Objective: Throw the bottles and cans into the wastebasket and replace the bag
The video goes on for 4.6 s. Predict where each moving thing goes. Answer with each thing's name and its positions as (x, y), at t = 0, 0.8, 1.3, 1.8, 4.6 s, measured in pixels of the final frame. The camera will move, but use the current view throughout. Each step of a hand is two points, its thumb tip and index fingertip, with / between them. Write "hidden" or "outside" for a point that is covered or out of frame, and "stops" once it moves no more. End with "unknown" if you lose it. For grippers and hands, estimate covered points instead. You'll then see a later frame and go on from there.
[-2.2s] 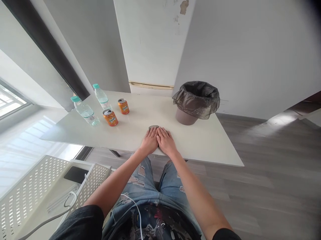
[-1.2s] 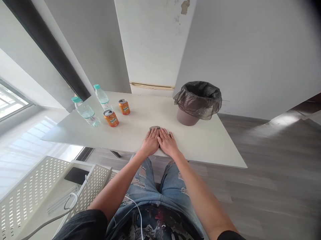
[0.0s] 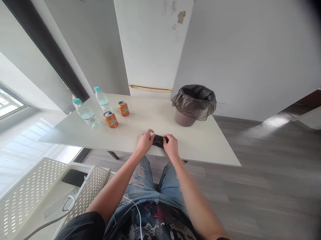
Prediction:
folded black trash bag: (159, 141) (159, 142) (159, 140) (156, 143) (210, 147)
left hand: (153, 134)/(153, 133) (158, 145)/(161, 136) (157, 146)/(158, 135) (155, 149)/(156, 139) unknown
right hand: (165, 138)/(162, 138) (158, 140)/(160, 133) (157, 141)/(161, 132) (158, 144)/(159, 136) (190, 107)/(196, 96)

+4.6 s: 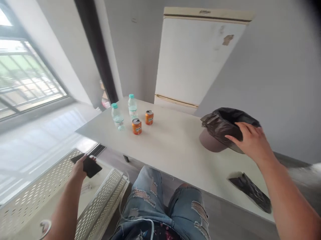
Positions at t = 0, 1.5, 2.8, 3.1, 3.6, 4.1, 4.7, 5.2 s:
mauve plastic wastebasket: (221, 135) (179, 131) stops
translucent black bin liner: (230, 125) (185, 119) (185, 119) (184, 119) (184, 119) (186, 119) stops
right hand: (227, 133)/(237, 123) (182, 127)/(189, 127) stops

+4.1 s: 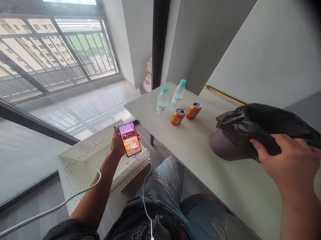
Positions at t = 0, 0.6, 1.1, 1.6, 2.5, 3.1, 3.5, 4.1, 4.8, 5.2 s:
mauve plastic wastebasket: (242, 140) (243, 140) (242, 140) (241, 140) (250, 141) stops
translucent black bin liner: (266, 128) (267, 128) (267, 128) (264, 128) (270, 137) stops
black smartphone: (130, 139) (130, 140) (130, 139) (130, 139) (130, 138) (130, 143) (131, 147) stops
clear bottle with teal cap: (162, 101) (162, 101) (162, 101) (162, 101) (162, 101) (162, 101) (162, 101) (163, 101) (242, 48) outside
left hand: (115, 125)/(133, 129) (134, 137)/(134, 133) unknown
right hand: (254, 139)/(266, 142) (255, 138)/(265, 141) (255, 138)/(265, 141) (256, 138)/(267, 143) (247, 166)/(262, 157) (227, 191)/(227, 187) (227, 191)/(225, 187) (231, 191)/(228, 188) stops

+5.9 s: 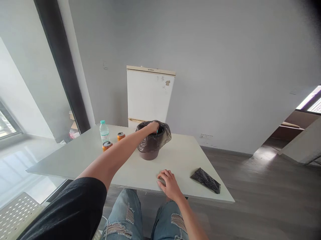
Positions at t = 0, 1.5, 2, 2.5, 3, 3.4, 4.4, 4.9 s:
clear bottle with teal cap: (104, 132) (136, 95) (151, 127) (148, 130) stops
orange soda can: (107, 147) (107, 147) (108, 147) (108, 147) (109, 147) (144, 119) hidden hidden
orange soda can: (121, 137) (121, 137) (121, 137) (121, 137) (121, 137) (122, 137) (123, 139) (137, 117)
left hand: (156, 135)/(158, 131) (133, 86)/(130, 83) (153, 125)/(154, 121) (142, 114)/(141, 113) (114, 143)/(108, 139) (147, 118)/(140, 112) (127, 137)/(123, 131) (136, 115)/(132, 110)

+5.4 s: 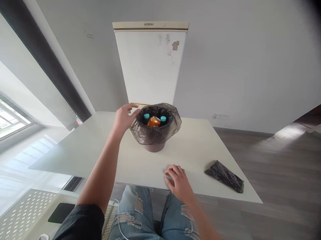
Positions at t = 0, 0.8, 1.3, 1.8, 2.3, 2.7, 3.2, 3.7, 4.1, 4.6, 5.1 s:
translucent black bin liner: (155, 125) (151, 121) (159, 111) (163, 114) (159, 117) (159, 116) (158, 116) (158, 117) (158, 116) (157, 116) (156, 119)
clear bottle with teal cap: (147, 119) (147, 119) (149, 107) hidden hidden hidden hidden hidden hidden hidden hidden
orange soda can: (154, 122) (154, 122) (154, 114) (155, 115) (155, 118) hidden hidden hidden hidden (150, 118) (150, 122)
left hand: (141, 111)/(138, 110) (126, 97)/(128, 99) (125, 97)/(126, 90) (158, 97)/(154, 94) (163, 103)/(162, 104) (165, 103)/(164, 104) (158, 99)/(159, 101) (162, 103)/(158, 111) (163, 101)/(159, 109) (151, 99)/(151, 97) (152, 104)/(152, 101)
right hand: (167, 177)/(166, 177) (171, 109)/(174, 117) (195, 91)/(192, 96) (176, 96)/(172, 91) (166, 101)/(159, 99) (160, 104)/(164, 98) (158, 111)/(160, 106) (165, 104)/(163, 108) (161, 106)/(162, 109) (168, 102)/(170, 108) (162, 115)/(161, 108)

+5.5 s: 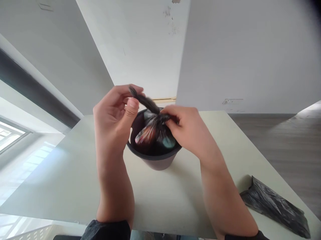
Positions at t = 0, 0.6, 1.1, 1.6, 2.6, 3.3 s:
folded black trash bag: (275, 207) (275, 207) (275, 207) (275, 207) hidden (152, 96)
translucent black bin liner: (156, 130) hidden hidden (256, 218) (257, 215) (257, 215)
left hand: (137, 92)/(145, 92) (140, 107)/(147, 108) (147, 111)/(148, 116) (122, 115)/(124, 130) (134, 117)/(138, 137) (124, 102)/(135, 119)

